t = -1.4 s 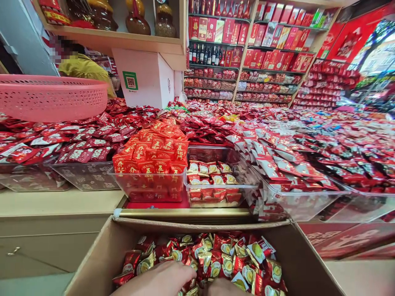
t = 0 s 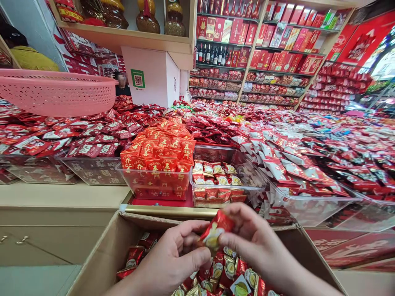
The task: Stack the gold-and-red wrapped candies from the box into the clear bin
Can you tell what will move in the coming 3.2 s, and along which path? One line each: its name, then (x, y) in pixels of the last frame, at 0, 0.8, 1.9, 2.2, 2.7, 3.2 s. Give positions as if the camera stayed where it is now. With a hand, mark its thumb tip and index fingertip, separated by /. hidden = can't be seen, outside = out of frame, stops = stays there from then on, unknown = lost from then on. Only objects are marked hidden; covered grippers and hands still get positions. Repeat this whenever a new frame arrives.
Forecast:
gold-and-red wrapped candy: (215, 231) (207, 166) stops
left hand: (212, 249)/(213, 226) (205, 270)/(211, 260) (206, 278)/(213, 268) (203, 286)/(212, 272) (200, 289)/(212, 277) (199, 291)/(212, 279)
right hand: (222, 231)/(224, 215) (213, 176)/(208, 170) (214, 167)/(205, 165) (212, 169)/(204, 165) (204, 170)/(204, 165) (214, 167)/(213, 165)

